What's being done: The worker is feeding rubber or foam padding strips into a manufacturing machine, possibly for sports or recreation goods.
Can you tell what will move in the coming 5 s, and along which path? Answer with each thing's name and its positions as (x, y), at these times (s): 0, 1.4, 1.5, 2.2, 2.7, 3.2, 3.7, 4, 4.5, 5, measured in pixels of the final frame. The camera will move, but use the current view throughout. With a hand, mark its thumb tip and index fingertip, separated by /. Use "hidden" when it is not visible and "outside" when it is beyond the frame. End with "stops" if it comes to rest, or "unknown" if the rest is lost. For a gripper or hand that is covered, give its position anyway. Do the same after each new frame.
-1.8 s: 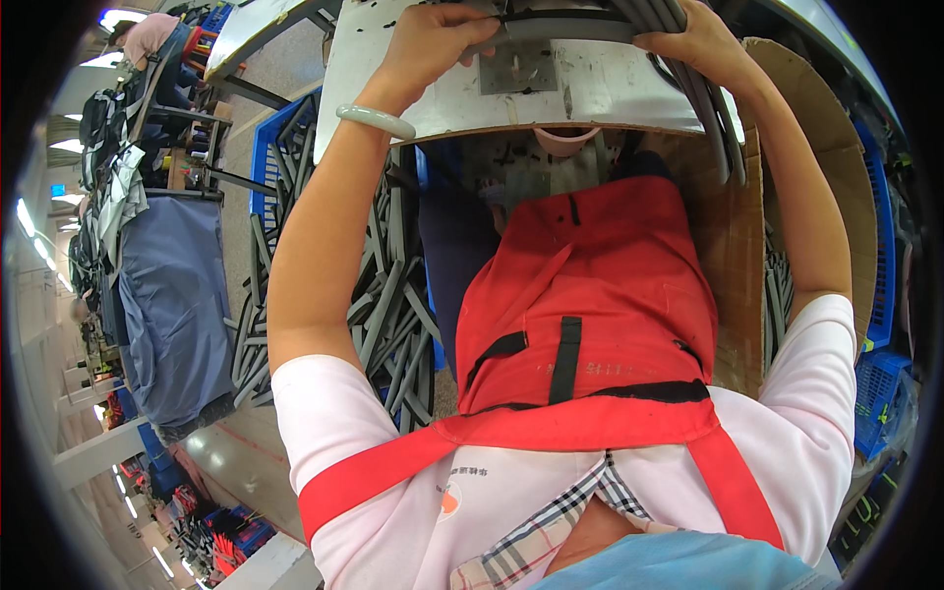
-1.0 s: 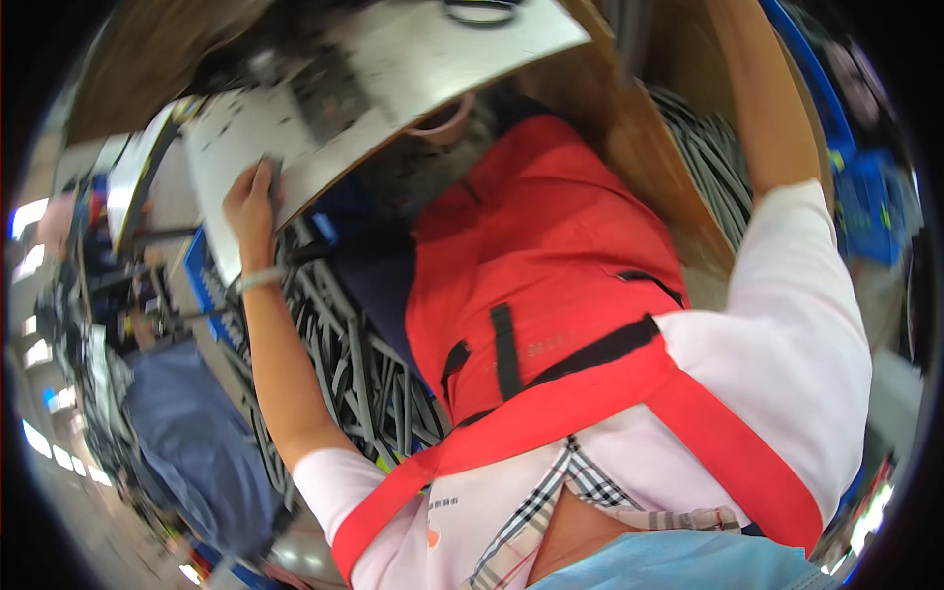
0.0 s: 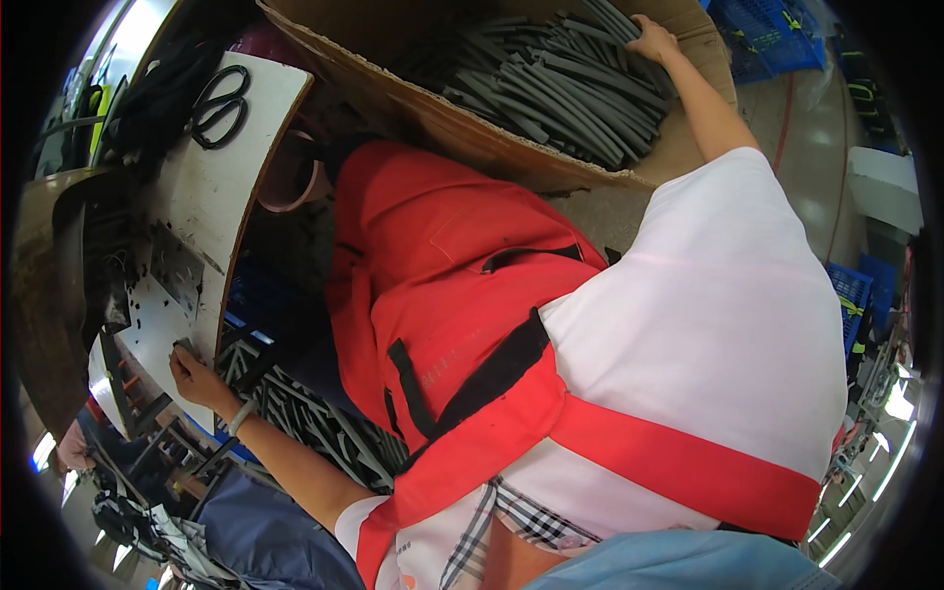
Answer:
bundle of gray foam strips: (186, 351) (265, 320) (345, 290) (350, 271) (328, 301) (165, 210) (157, 202) (178, 105) (236, 247) (159, 204)
left hand: (177, 348)/(180, 344) (256, 329)/(252, 321) (330, 295)/(328, 285) (349, 319)/(353, 316) (320, 379)/(327, 365) (156, 313)/(159, 300) (144, 302)/(150, 292) (124, 315)/(136, 309) (212, 324)/(222, 317) (158, 321)/(160, 307)
right hand: (628, 43)/(631, 13) (501, 66)/(484, 51) (402, 254)/(348, 225) (434, 236)/(436, 236) (358, 306)/(322, 307) (178, 246)/(148, 239) (167, 248)/(144, 230) (134, 204)/(119, 179) (242, 326)/(215, 328) (177, 250)/(149, 225)

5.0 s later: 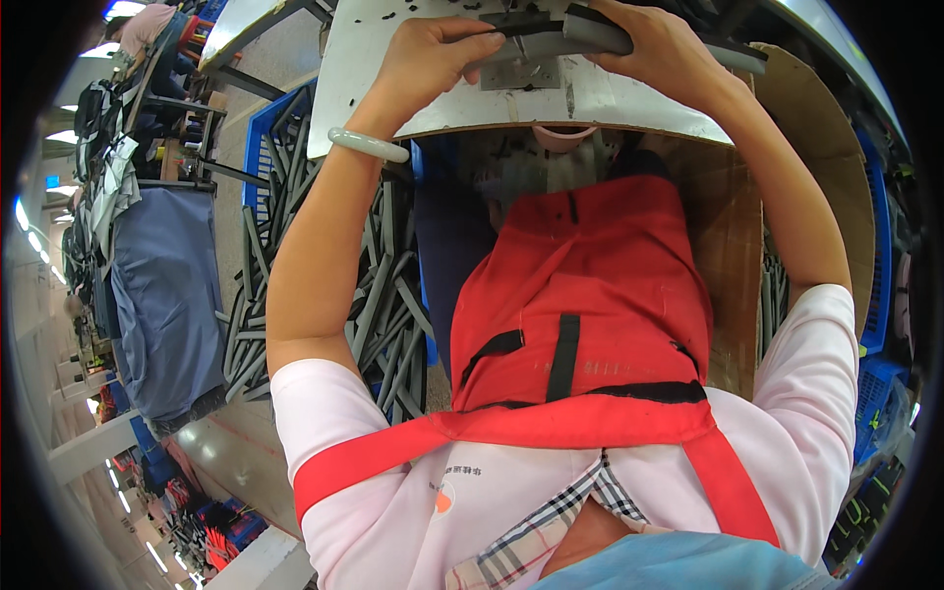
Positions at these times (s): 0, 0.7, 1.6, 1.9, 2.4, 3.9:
bundle of gray foam strips: (649, 38) (638, 13) (632, 30) (611, 145) (604, 159) (652, 25)
left hand: (501, 42)/(494, 38) (489, 6)/(495, 20) (469, 45)/(478, 49) (487, 29)/(480, 30) (498, 23)/(495, 25) (499, 21)/(502, 30)
right hand: (600, 60)/(604, 18) (586, 25)/outside (586, 51)/(595, 6) (559, 166)/(547, 131) (562, 184)/(538, 144) (623, 42)/outside

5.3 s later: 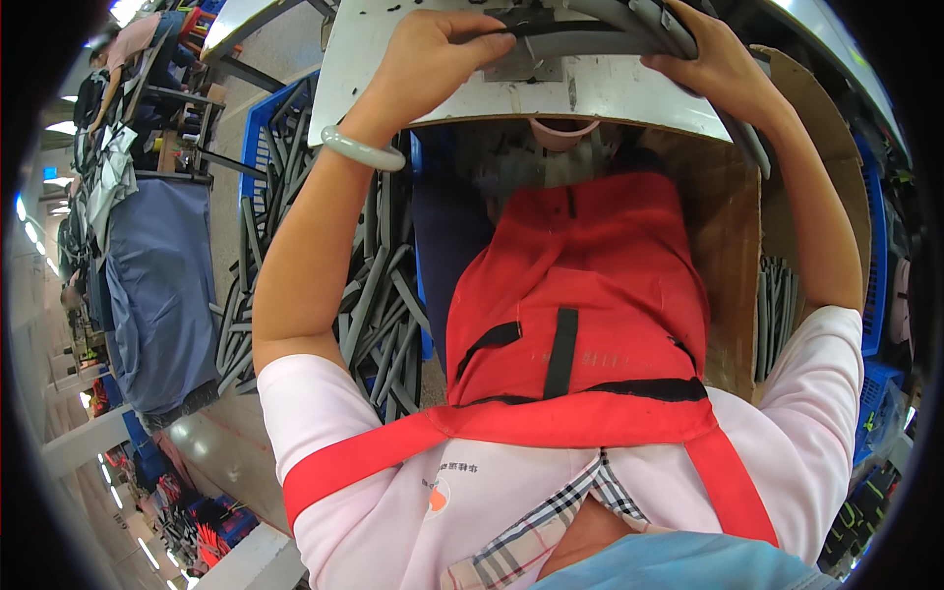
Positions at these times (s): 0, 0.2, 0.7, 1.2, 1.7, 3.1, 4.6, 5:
bundle of gray foam strips: (664, 37) (668, 28) (688, 31) (606, 150) (680, 51) (712, 43) (679, 35) (673, 26)
left hand: (510, 48)/(503, 39) (500, 26)/(494, 21) (491, 2)/(496, 12) (623, 57)/(613, 64) (519, 47)/(512, 52) outside/(432, 4) (462, 26)/(469, 22) (475, 7)/(480, 18)
right hand: (650, 60)/(655, 4) (642, 48)/(654, 5) (630, 23)/outside (518, 162)/(510, 145) (673, 75)/(667, 30) (687, 28)/outside (653, 51)/(650, 27) (651, 36)/(648, 15)

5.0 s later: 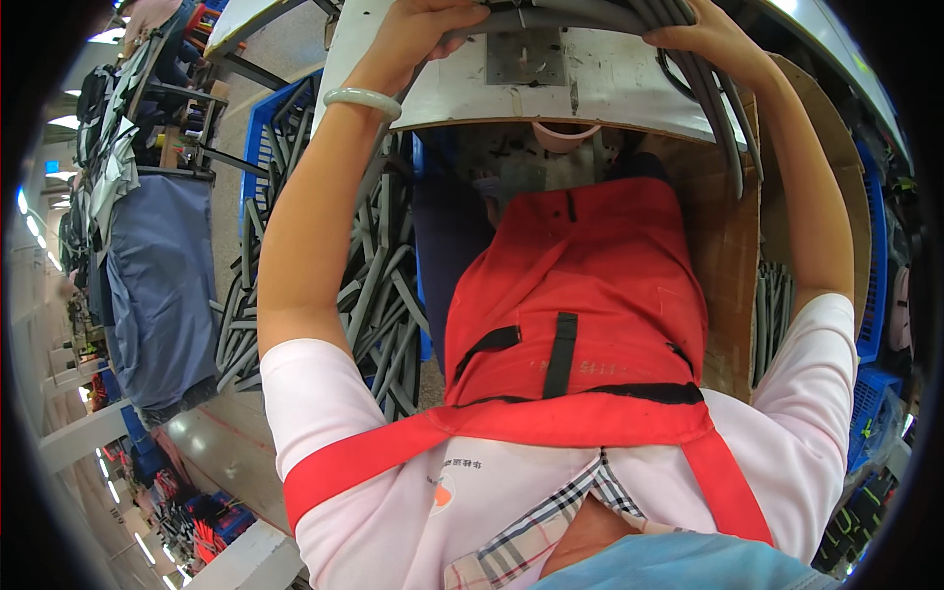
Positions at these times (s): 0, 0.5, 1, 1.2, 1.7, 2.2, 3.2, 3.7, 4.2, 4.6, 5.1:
bundle of gray foam strips: (679, 32) (721, 67) (800, 263) (763, 265) (788, 304) hidden hidden hidden hidden hidden hidden
bundle of gray foam strips: (465, 25) (371, 70) (396, 76) (403, 70) (398, 64) (455, 121) (603, 254) (633, 44) (627, 31) (681, 48) (619, 127)
left hand: (480, 11)/(485, 21) outside (395, 64)/(400, 75) (400, 63)/(405, 74) (403, 59)/(407, 69) (462, 119)/(465, 124) (585, 256)/(588, 238) (516, 39)/(505, 31) (510, 27)/(500, 23) outside/(480, 4) (539, 96)/(532, 104)
right hand: (656, 43)/(653, 21) (693, 34)/(690, 18) (879, 211)/(863, 195) (784, 246)/(769, 234) (781, 333)/(803, 318) (771, 274)/(780, 256) (606, 261)/(589, 222) (581, 53)/(569, 15) (578, 48)/(571, 15) (584, 7)/outside (546, 149)/(535, 125)

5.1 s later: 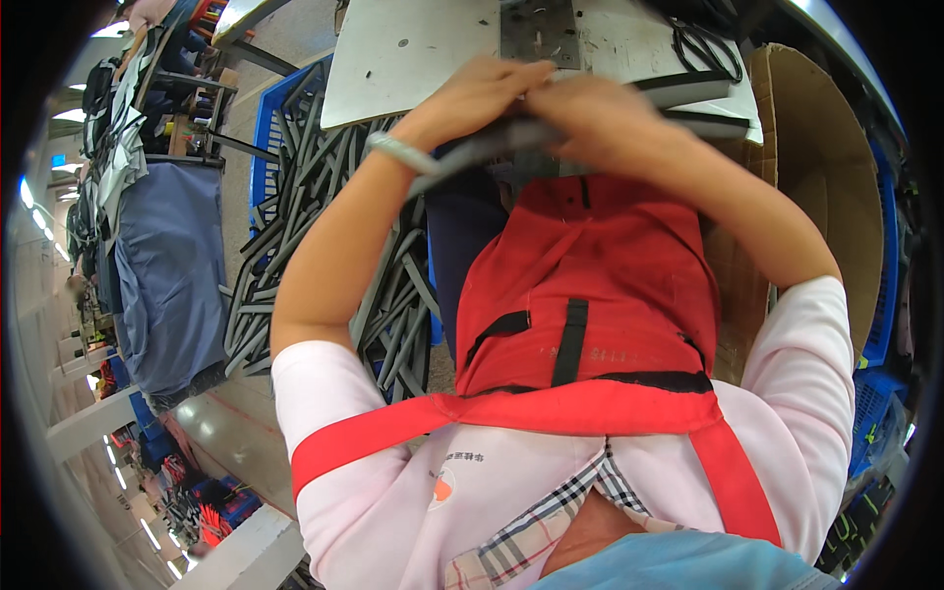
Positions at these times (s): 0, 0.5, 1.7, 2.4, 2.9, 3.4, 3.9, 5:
bundle of gray foam strips: (634, 112) (660, 26) (617, 106) (674, 24) (673, 14) (598, 128) (644, 76) (696, 36)
left hand: (553, 78)/(546, 87) (524, 25)/(516, 22) (530, 86)/(523, 93) (519, 25)/(510, 20) outside/(510, 6) (530, 25)/(517, 29) (511, 107)/(519, 107) outside
right hand: (559, 132)/(548, 108) (621, 45)/(627, 1) (559, 116)/(538, 89) (650, 43)/outside (643, 26)/outside (609, 120)/(584, 93) (639, 93)/(629, 40) (632, 16)/outside

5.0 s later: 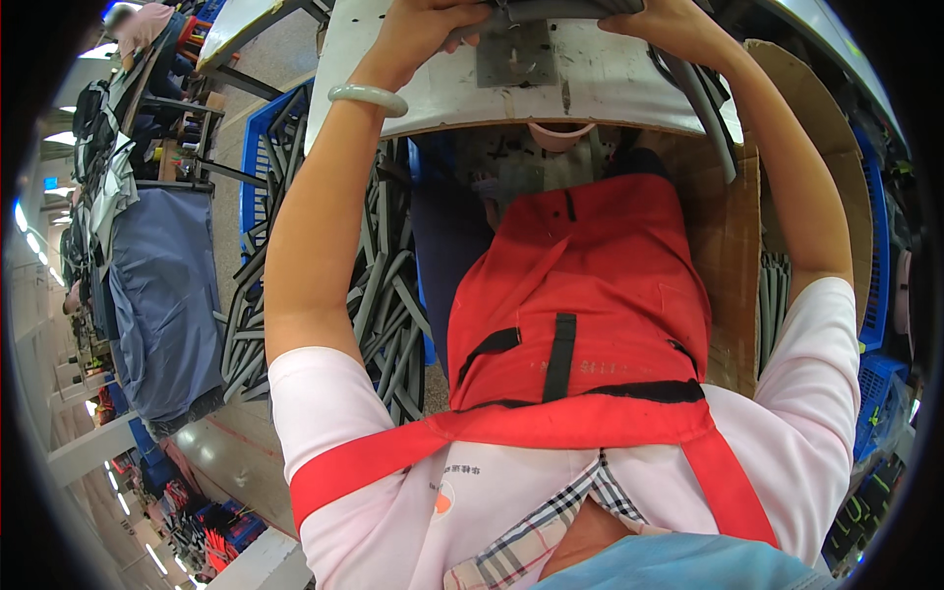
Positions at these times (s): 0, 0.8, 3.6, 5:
bundle of gray foam strips: (671, 41) (593, 177) (773, 253) hidden
gray foam strip: hidden (535, 109) (465, 182) (644, 192)
left hand: (481, 10)/(482, 16) (547, 80)/(537, 80) (485, 132)/(477, 129) (558, 215)/(554, 203)
right hand: (607, 27)/outside (535, 176)/(510, 158) (822, 231)/(816, 225) (645, 205)/(622, 187)

